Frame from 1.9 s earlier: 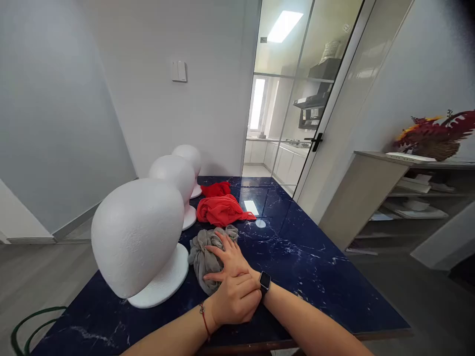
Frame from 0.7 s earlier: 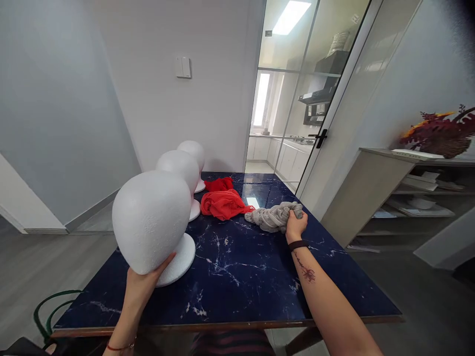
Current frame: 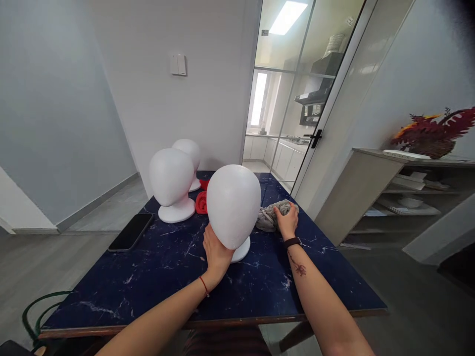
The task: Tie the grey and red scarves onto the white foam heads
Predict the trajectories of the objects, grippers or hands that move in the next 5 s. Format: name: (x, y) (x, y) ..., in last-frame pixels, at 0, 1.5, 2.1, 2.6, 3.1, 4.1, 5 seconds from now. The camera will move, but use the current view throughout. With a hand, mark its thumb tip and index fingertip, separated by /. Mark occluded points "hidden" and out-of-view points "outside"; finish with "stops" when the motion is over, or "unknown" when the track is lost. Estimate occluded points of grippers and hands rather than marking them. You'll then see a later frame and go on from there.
grey scarf: (272, 216) (280, 216) (286, 262) (254, 277) (223, 292) (234, 292) (277, 201)
left hand: (237, 237)/(214, 220) (201, 215)/(202, 211) (291, 353)/(287, 311) unknown
right hand: (276, 208)/(288, 202) (287, 201)/(284, 196) (275, 314)/(264, 302) (296, 290)/(279, 264) (293, 266)/(283, 260) (311, 310)/(309, 300) (276, 158)/(275, 157)

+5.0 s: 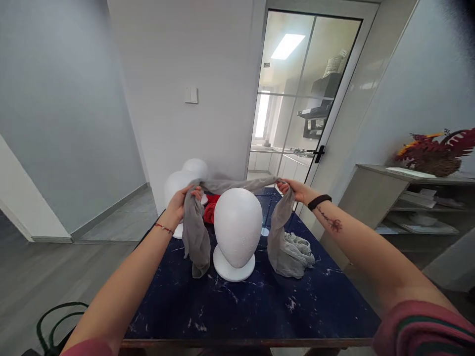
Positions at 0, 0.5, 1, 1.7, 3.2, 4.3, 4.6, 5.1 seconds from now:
grey scarf: (281, 222) (275, 258) (266, 268) (240, 286) (237, 289) (215, 256) (227, 274) (228, 277)
left hand: (195, 186)/(196, 185) (209, 254)/(211, 252) (214, 277)/(216, 267) (248, 305)/(247, 286) (240, 290)/(239, 276) (231, 277)/(222, 264) (228, 272)/(220, 266) (225, 276)/(221, 276)
right hand: (279, 180)/(279, 180) (273, 246)/(271, 249) (259, 266)/(256, 269) (249, 275)/(244, 273) (243, 303)/(243, 303) (202, 149)/(205, 159) (239, 168)/(241, 171) (295, 210)/(295, 209)

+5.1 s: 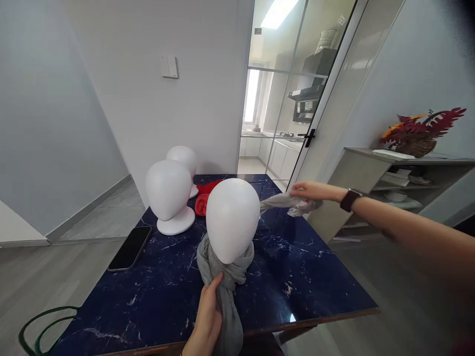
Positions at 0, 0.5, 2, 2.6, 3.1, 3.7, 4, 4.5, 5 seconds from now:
grey scarf: (225, 273) (231, 278) (227, 298) (225, 283) (219, 284) (219, 299) (217, 293) (217, 292) (215, 289)
left hand: (221, 272)/(217, 271) (224, 294)/(222, 288) (220, 300)/(220, 262) (170, 299)/(186, 297) (202, 275)/(207, 258) (220, 281)/(227, 269) (217, 282)/(223, 268) (220, 273)/(229, 275) (212, 264)/(217, 256)
right hand: (291, 198)/(291, 198) (264, 257)/(259, 251) (220, 346)/(217, 309) (226, 323)/(229, 302) (216, 316)/(212, 323) (224, 297)/(211, 306) (219, 292)/(216, 280) (226, 281)/(223, 266) (229, 279)/(229, 279)

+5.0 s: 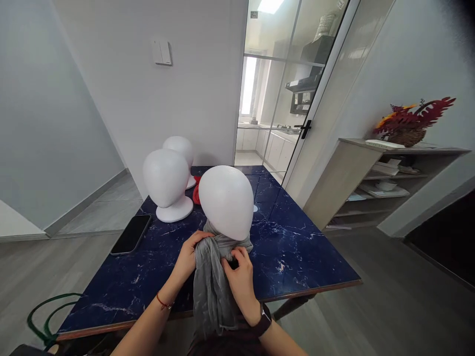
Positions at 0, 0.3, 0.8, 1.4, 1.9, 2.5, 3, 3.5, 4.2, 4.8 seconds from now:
grey scarf: (213, 267) (214, 267) (215, 270) (217, 267) (218, 263) (218, 264) (220, 264) (221, 260) (226, 263) (223, 260)
left hand: (210, 245)/(215, 238) (212, 247)/(219, 237) (217, 248)/(219, 239) (219, 274)/(207, 252) (203, 261)/(205, 250) (199, 257)/(195, 256) (202, 260)/(198, 254) (196, 267)/(200, 250) (220, 260)/(221, 275) (205, 265)/(211, 253)
right hand: (227, 258)/(226, 258) (229, 261)/(228, 256) (219, 263)/(219, 256) (224, 264)/(221, 251) (228, 295)/(223, 281) (225, 285)/(220, 272) (224, 293)/(218, 274) (223, 291)/(220, 286) (219, 283)/(218, 292) (221, 276)/(222, 261)

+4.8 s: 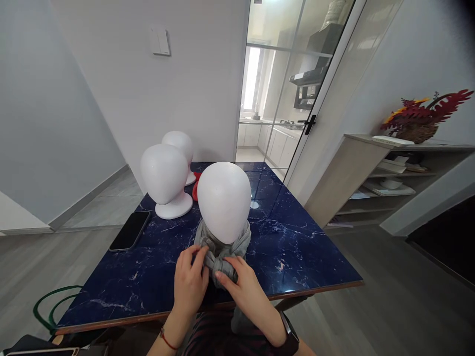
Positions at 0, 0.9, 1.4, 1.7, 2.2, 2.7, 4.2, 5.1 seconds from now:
grey scarf: (220, 259) (214, 253) (214, 255) (214, 258) (221, 257) (223, 254) (231, 270) (234, 271)
left hand: (202, 263)/(208, 251) (204, 264)/(204, 252) (213, 271)/(214, 257) (199, 277)/(194, 288) (181, 263)/(185, 261) (157, 266)/(157, 270) (217, 246)/(218, 250) (200, 251)/(201, 232)
right hand: (219, 275)/(220, 260) (218, 265)/(215, 254) (219, 254)/(217, 243) (222, 252)/(219, 245) (235, 262)/(233, 243) (250, 230)/(247, 228) (238, 256)/(238, 255) (244, 236)/(243, 229)

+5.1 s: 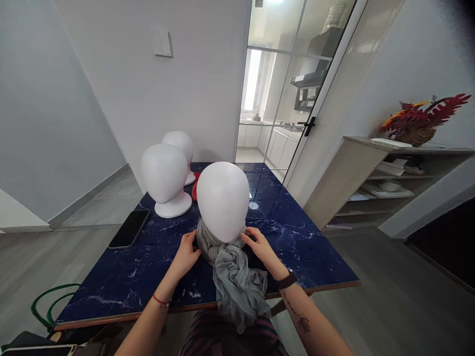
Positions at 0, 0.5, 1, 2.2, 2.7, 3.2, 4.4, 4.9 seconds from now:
white foam head: (223, 204) (230, 204) (275, 182) (271, 161) stops
grey scarf: (232, 270) (235, 269) (255, 250) (270, 207) (265, 202) (270, 193) (274, 195) (274, 195)
left hand: (199, 249)/(200, 231) (213, 247)/(212, 229) (248, 223)/(247, 205) (257, 191)/(255, 181) (249, 234)/(257, 222) (231, 251)/(240, 241) (156, 212)/(147, 204) (161, 206)/(167, 206)
right hand: (243, 235)/(241, 229) (232, 246)/(238, 222) (256, 214)/(264, 205) (266, 181)/(275, 176) (269, 202)/(267, 193) (271, 205)/(275, 197) (175, 212)/(187, 192) (170, 210)/(181, 192)

